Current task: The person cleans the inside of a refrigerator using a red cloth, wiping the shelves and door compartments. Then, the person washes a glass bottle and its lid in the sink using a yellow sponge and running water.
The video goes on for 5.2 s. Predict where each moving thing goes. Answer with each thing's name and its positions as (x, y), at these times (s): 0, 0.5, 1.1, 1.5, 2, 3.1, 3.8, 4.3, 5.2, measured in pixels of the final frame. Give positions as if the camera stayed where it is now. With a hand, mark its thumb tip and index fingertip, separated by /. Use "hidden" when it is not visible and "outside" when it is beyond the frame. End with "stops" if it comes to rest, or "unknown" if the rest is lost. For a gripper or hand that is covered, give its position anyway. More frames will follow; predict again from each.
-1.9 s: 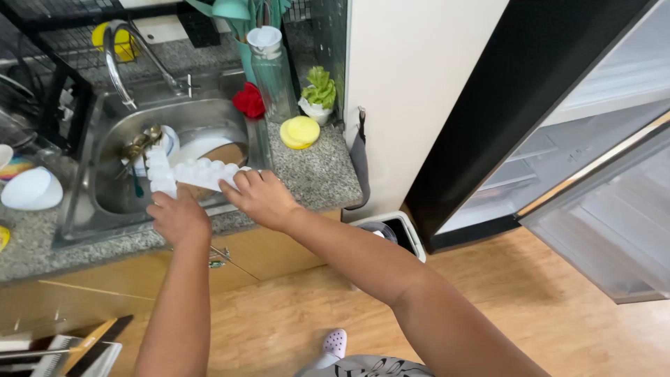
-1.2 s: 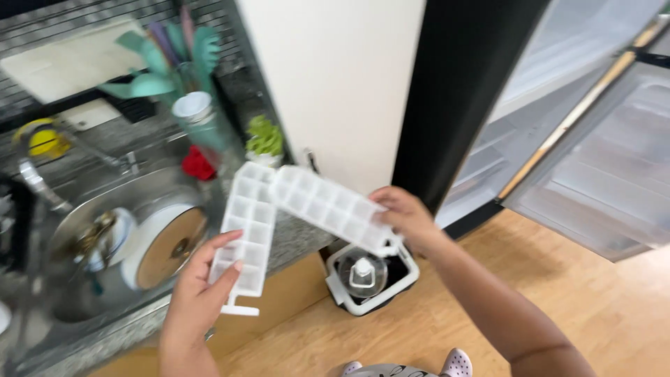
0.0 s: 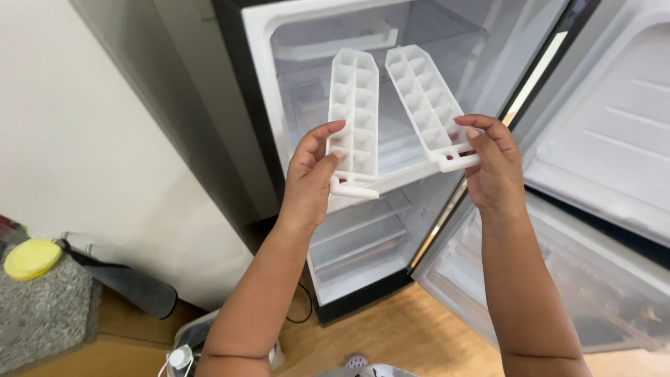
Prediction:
white ice cube tray: (354, 120) (382, 73) (415, 59) (447, 41) (438, 27) (447, 22) (434, 15) hidden hidden
white ice cube tray: (427, 105) (434, 23) (425, 21) (455, 15) (455, 15) (476, 11) (471, 6) hidden hidden
left hand: (340, 155)/(343, 125) (374, 115)/(362, 89) (392, 98)/(387, 72) (423, 67)/(418, 47) (421, 24)/(391, 24) (421, 63)/(434, 29) (375, 127)/(377, 94) (254, 361)/(235, 351) outside
right hand: (473, 129)/(464, 120) (461, 24)/(451, 12) (442, 13)/(437, 8) (481, 26)/(479, 13) (438, 55)/(446, 34) (459, 43)/(456, 17) (400, 143)/(392, 127) (317, 320)/(306, 323) (26, 331)/(30, 334)

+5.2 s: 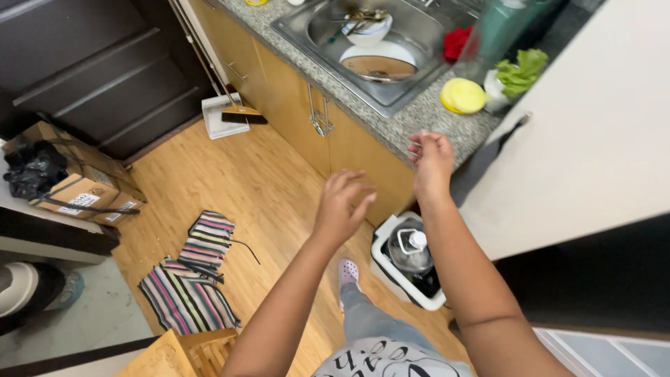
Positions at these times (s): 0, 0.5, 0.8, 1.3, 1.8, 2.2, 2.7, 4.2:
red cloth: (459, 44) (459, 44) (459, 44) (459, 44) (481, 23) (407, 9) outside (397, 18)
chrome faucet handle: hidden (460, 4) (460, 4) (460, 4) (460, 4) (460, 4) outside outside
left hand: (369, 196)/(366, 189) (386, 75)/(338, 34) (371, 26)/outside (378, 32)/(372, 10) (411, 34)/(412, 31) outside/(409, 6) outside/(403, 3) (401, 10)/(399, 15)
right hand: (422, 132)/(420, 135) (393, 36)/(378, 44) (399, 1)/(383, 10) (440, 43)/(438, 47) (473, 31)/(484, 29) outside/(431, 6) outside/(474, 2) outside/(410, 4)

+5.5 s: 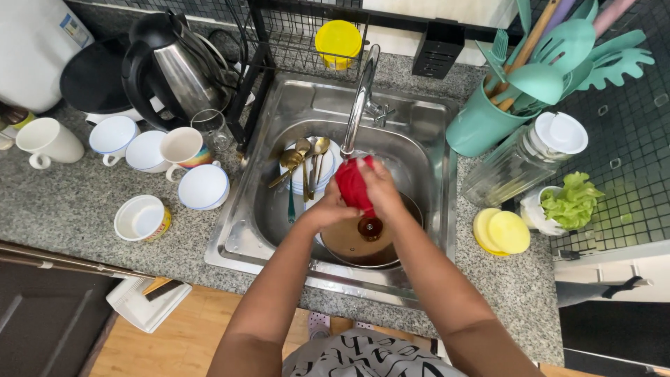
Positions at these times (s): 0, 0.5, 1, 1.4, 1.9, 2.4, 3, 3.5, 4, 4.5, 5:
red cloth: (355, 184) (350, 177) (347, 197) (359, 192) (357, 195) (350, 197) (361, 200) (351, 181) (346, 172) (356, 201) (369, 213)
left hand: (364, 208)/(347, 172) (337, 186)/(337, 158) (346, 179)/(360, 185) (373, 214)/(367, 207) (373, 202)/(362, 191) (342, 191)/(357, 177) (376, 213)/(372, 209) (368, 194)/(344, 168) (359, 168)/(353, 161) (367, 201)/(364, 188) (388, 222)/(386, 223)
right hand: (362, 161)/(356, 163) (376, 171)/(350, 176) (343, 172)/(337, 163) (344, 158)/(352, 175) (343, 157)/(354, 176) (335, 183)/(331, 173) (343, 168)/(356, 186) (344, 149)/(340, 162) (392, 102)/(387, 111) (359, 167)/(345, 171) (355, 188)/(353, 196)

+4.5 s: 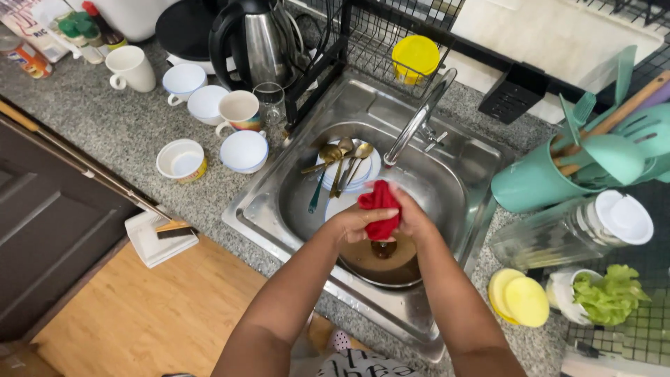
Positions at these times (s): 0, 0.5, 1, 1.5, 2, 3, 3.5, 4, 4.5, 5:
red cloth: (380, 210) (389, 226) (391, 225) hidden hidden (409, 265) (416, 301) outside outside outside
left hand: (391, 214)/(392, 201) (404, 240)/(402, 241) (402, 235)/(398, 225) (391, 259)/(390, 243) (384, 263)/(384, 255) (402, 260)/(410, 246) (427, 264)/(441, 258) outside outside outside
right hand: (394, 179)/(379, 179) (384, 197)/(380, 203) (399, 184)/(396, 209) (396, 210)/(387, 226) (407, 218)/(392, 238) (432, 272)/(429, 272) (416, 340)/(432, 317) outside outside outside

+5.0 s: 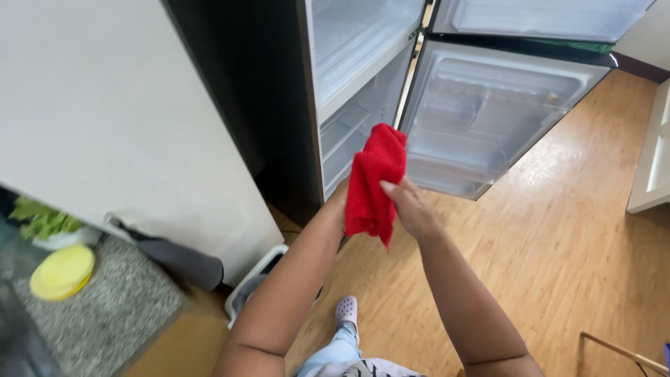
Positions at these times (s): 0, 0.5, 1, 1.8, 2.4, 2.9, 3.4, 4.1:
red cloth: (376, 183) (392, 88) (364, 43) (349, 29) (319, 47) (357, 21) (297, 70) (391, 21)
left hand: (381, 162)/(394, 167) (398, 84)/(386, 67) (366, 67)/(351, 39) (337, 69)/(317, 59) (344, 62)/(326, 46) (340, 66)/(331, 42) (340, 91)/(330, 72) (346, 86)/(339, 67)
right hand: (385, 183)/(377, 164) (395, 89)/(396, 73) (355, 50)/(358, 42) (341, 39)/(341, 27) (318, 62)/(316, 65) (348, 26)/(344, 21) (294, 87)/(281, 81) (391, 44)/(387, 31)

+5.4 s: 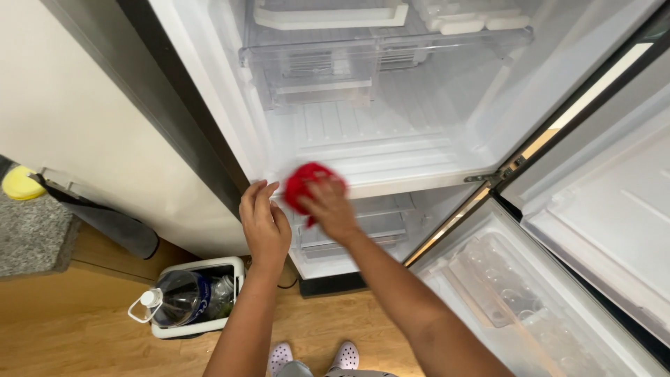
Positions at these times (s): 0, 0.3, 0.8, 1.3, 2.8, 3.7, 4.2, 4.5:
red cloth: (311, 187) (457, 177) (281, 203) (371, 170) (597, 227) (657, 279) (627, 120) (650, 101)
left hand: (271, 207)/(274, 184) (242, 225)/(245, 202) (244, 234)/(222, 212) (255, 245)/(227, 224) (548, 232)/(575, 198) outside/(658, 238) (559, 270)/(612, 238) (543, 268)/(610, 236)
right hand: (309, 217)/(302, 199) (437, 178)/(465, 165) (307, 185)/(289, 179) (372, 147)/(387, 150) (585, 208)/(579, 215) (614, 278)/(642, 252) (600, 163)/(598, 151) (615, 137)/(615, 124)

